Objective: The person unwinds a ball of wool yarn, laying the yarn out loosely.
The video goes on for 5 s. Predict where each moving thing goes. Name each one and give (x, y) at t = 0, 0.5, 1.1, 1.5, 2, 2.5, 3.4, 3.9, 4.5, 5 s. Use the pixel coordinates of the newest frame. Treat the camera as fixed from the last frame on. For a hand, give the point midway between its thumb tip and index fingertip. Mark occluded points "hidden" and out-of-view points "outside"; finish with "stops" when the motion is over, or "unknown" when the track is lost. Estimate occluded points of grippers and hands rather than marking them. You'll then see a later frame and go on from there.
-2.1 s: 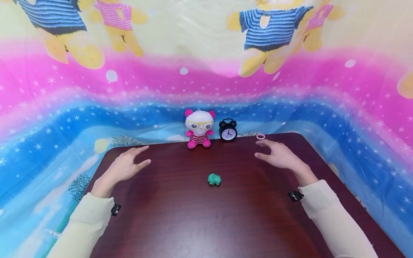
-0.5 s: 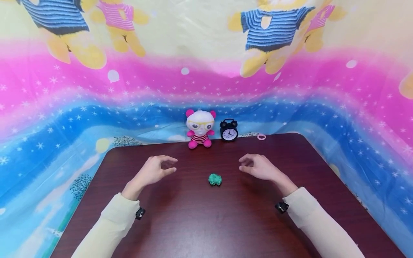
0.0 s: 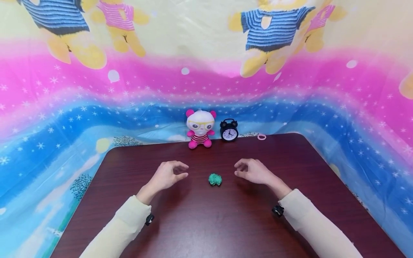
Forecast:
left hand: (189, 172) (198, 175) (207, 178) (209, 179) (211, 179) (212, 180) (213, 181) (214, 180) (214, 177) (213, 176)
right hand: (238, 171) (233, 174) (230, 179) (227, 180) (225, 182) (224, 182) (224, 182) (222, 180) (221, 176) (221, 174)

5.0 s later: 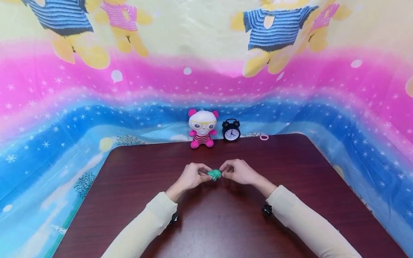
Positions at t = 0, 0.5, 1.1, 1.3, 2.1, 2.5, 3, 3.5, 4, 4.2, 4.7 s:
green yarn ball: (215, 174) (214, 174) (213, 174) (213, 173) (211, 170) (209, 169) (209, 173) (205, 174) (201, 169) stops
left hand: (214, 175) (214, 174) (215, 174) (214, 174) (213, 173) (210, 168) (213, 176) (213, 178) (209, 171) (208, 171) (206, 170)
right hand: (223, 174) (222, 173) (219, 174) (219, 173) (218, 170) (221, 168) (222, 166) (222, 166) (224, 165) (226, 164) (228, 162)

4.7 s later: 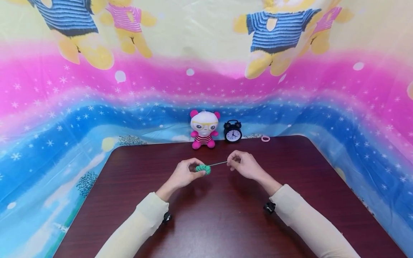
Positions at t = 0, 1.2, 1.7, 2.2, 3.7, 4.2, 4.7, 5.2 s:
green yarn ball: (203, 169) (196, 167) (193, 165) (194, 169) (228, 174) (229, 174) (229, 174) (228, 177)
left hand: (207, 170) (199, 168) (196, 167) (196, 169) (221, 173) (230, 175) (235, 174) (232, 180)
right hand: (230, 163) (249, 151) (259, 147) (268, 142) (271, 142) stops

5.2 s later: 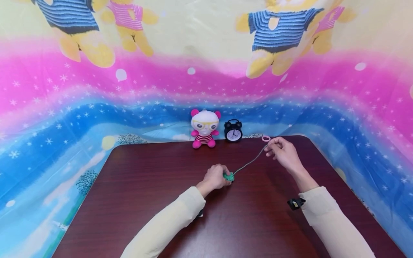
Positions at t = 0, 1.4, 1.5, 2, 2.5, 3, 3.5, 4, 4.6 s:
green yarn ball: (228, 177) (213, 168) (210, 167) (201, 166) (194, 164) (190, 161) (186, 162) (182, 161) (178, 157)
left hand: (232, 180) (219, 165) (216, 164) (206, 163) (201, 164) (198, 162) (193, 162) (188, 161) (181, 153)
right hand: (272, 144) (280, 142) (281, 142) (284, 141) (285, 141) (288, 141) (293, 142) (297, 144) (301, 147)

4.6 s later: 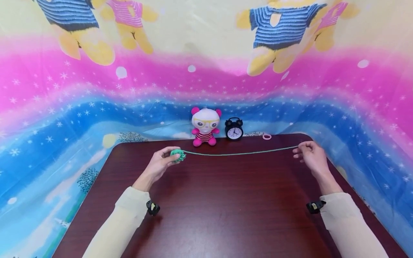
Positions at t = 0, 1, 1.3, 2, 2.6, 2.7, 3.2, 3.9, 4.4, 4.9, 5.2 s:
green yarn ball: (178, 155) (189, 160) (190, 159) (189, 158) (189, 159) (189, 159) (191, 161) (193, 161) stops
left hand: (182, 152) (194, 159) (194, 158) (194, 156) (194, 157) (194, 157) (195, 158) stops
right hand: (303, 145) (289, 163) (286, 162) (267, 159) (246, 162) (243, 163) (226, 167) (214, 167) (207, 168) (206, 169) (210, 168)

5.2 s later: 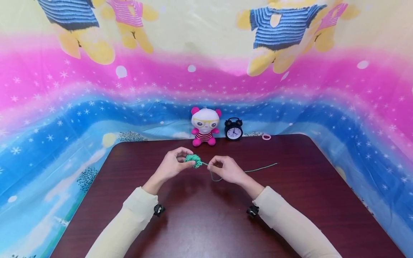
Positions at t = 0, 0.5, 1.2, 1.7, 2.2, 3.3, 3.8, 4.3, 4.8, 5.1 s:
green yarn ball: (194, 160) (189, 158) (188, 157) (186, 156) (185, 157) (179, 156) (181, 156) stops
left hand: (196, 159) (193, 159) (191, 158) (190, 158) (188, 160) (182, 158) (184, 159) stops
right hand: (209, 168) (225, 158) (244, 147) (256, 144) (270, 138) (307, 140) (294, 153) (286, 159) (272, 158) (262, 159)

